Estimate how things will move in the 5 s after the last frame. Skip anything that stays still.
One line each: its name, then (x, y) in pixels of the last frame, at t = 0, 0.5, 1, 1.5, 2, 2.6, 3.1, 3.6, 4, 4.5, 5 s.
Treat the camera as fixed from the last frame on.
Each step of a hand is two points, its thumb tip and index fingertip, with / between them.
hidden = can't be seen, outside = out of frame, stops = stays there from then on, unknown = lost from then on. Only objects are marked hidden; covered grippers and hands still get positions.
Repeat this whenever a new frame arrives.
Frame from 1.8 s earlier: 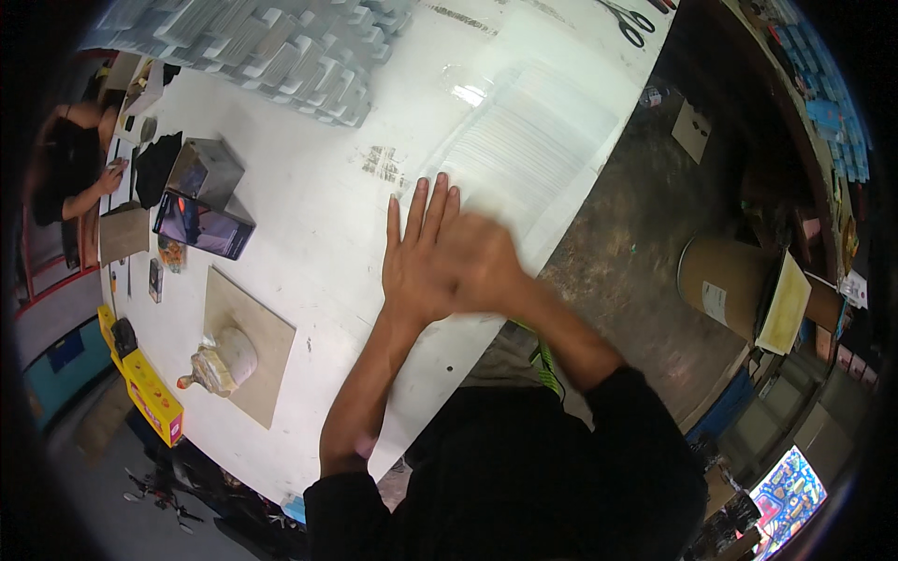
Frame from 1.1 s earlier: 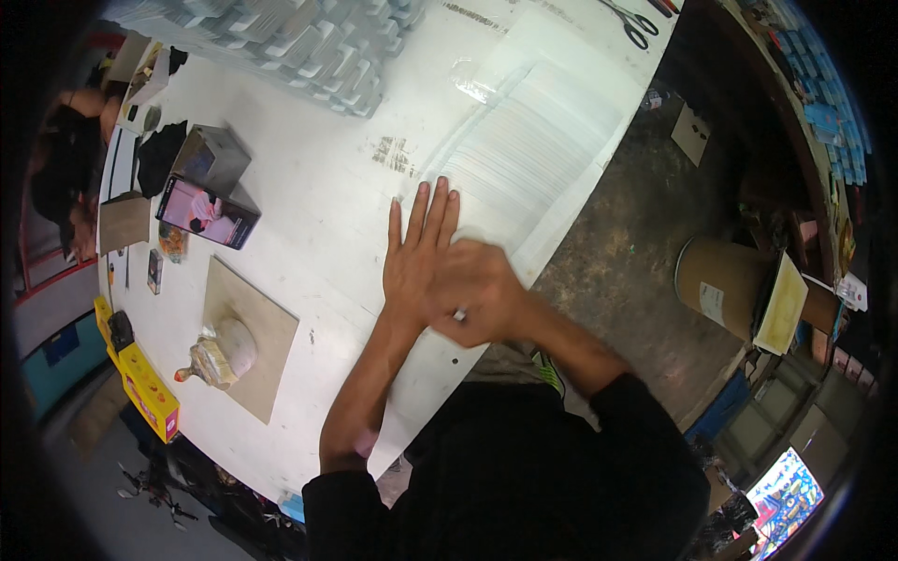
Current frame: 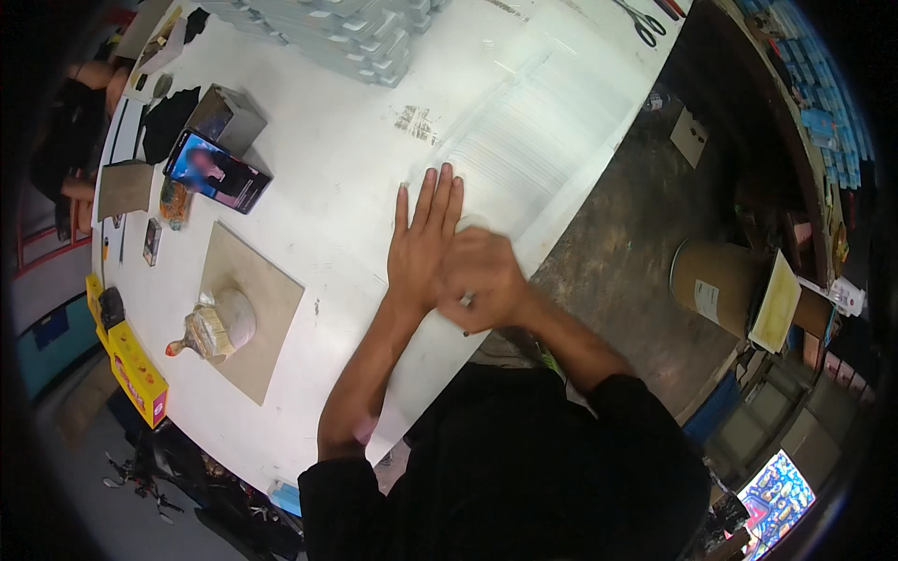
fanned stack of white paper sheets: (505, 160) (504, 164) (494, 156) (493, 170) (492, 176) (487, 184) (479, 184) (461, 185) (466, 189) (454, 185) (455, 201)
small white rubbing tool: (469, 296) (462, 299) (487, 230) (490, 248) (482, 266) (484, 272) (460, 301) (468, 264) (461, 264) (452, 263) (445, 295)
left hand: (473, 241)/(454, 176) (465, 245)/(451, 179) (464, 252)/(446, 183) (461, 264)/(440, 193) (457, 266)/(436, 201) (459, 274)/(438, 206) (449, 269)/(428, 207) (449, 274)/(397, 210) (445, 278)/(398, 216) (436, 276)/(396, 220) (430, 276)/(392, 225)
right hand: (457, 255)/(473, 264) (450, 274)/(465, 282) (455, 247)/(469, 257) (455, 259)/(467, 268) (447, 273)/(458, 283) (439, 280)/(449, 291) (426, 306)/(444, 312) (437, 264)/(449, 276) (425, 288)/(434, 294) (424, 281)/(438, 293) (412, 309)/(429, 318)

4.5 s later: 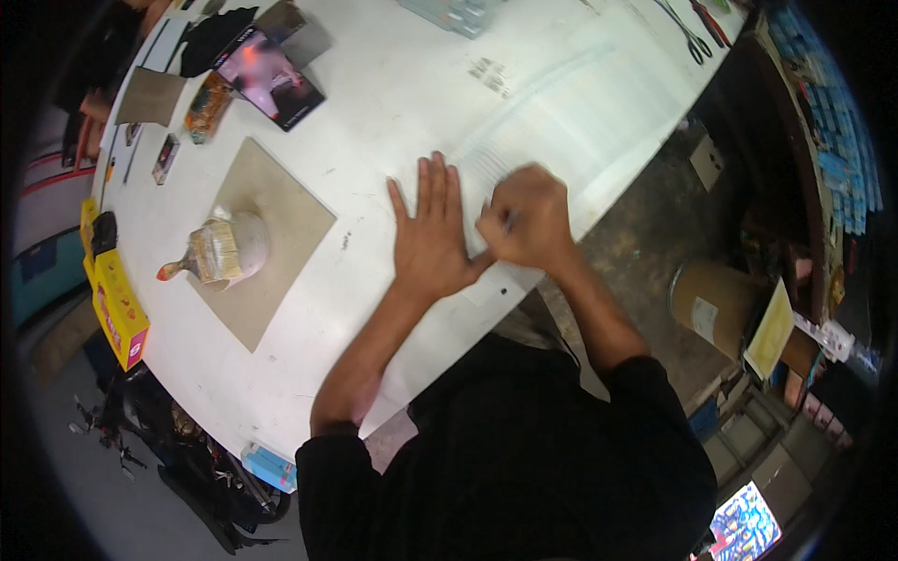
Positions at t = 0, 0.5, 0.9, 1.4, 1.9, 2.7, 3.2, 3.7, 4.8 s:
fanned stack of white paper sheets: (519, 149) (517, 164) (522, 172) (545, 184) (559, 159) (559, 152) (556, 156) (553, 159) (552, 165)
small white rubbing tool: (511, 220) (497, 252) (541, 259) (583, 266) (582, 270) (572, 171) (581, 154) hidden hidden
left hand: (475, 241)/(449, 174) (469, 240)/(444, 179) (496, 259)/(439, 179) (526, 225)/(490, 122) (596, 181)/(566, 91) (572, 163)/(565, 99) (565, 170)/(554, 104) (562, 185)/(552, 101) (593, 196)/(575, 115)
right hand: (477, 234)/(492, 248) (459, 261)/(478, 272) (516, 275)/(502, 244) (512, 281)/(490, 250) (515, 287)/(498, 258) (553, 143)/(562, 142) (564, 130)/(571, 132) (567, 144)/(568, 142) (611, 114)/(631, 114)

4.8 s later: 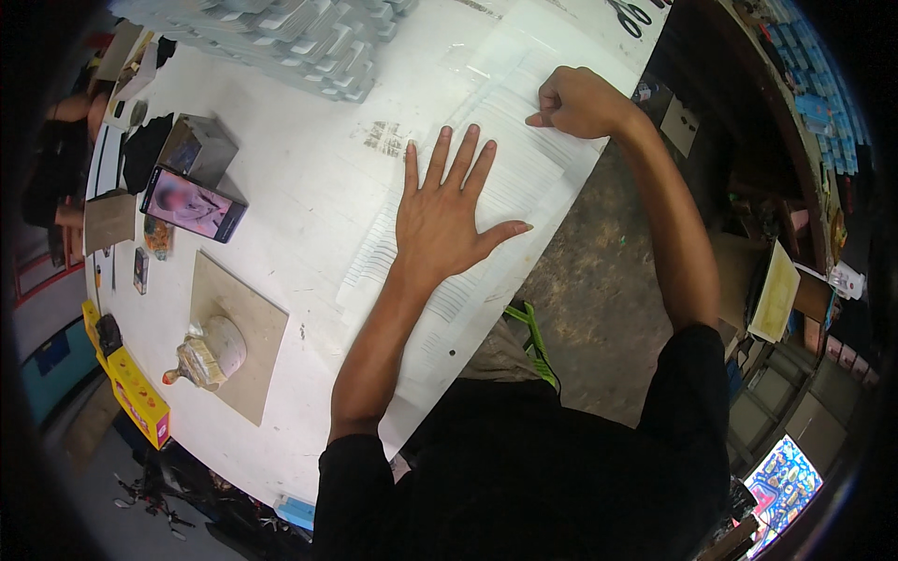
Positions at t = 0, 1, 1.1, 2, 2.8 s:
right hand: (534, 125)/(558, 118) (537, 115)/(559, 111) (536, 112)/(561, 111) (535, 134)/(558, 132) (476, 369)/(455, 321)

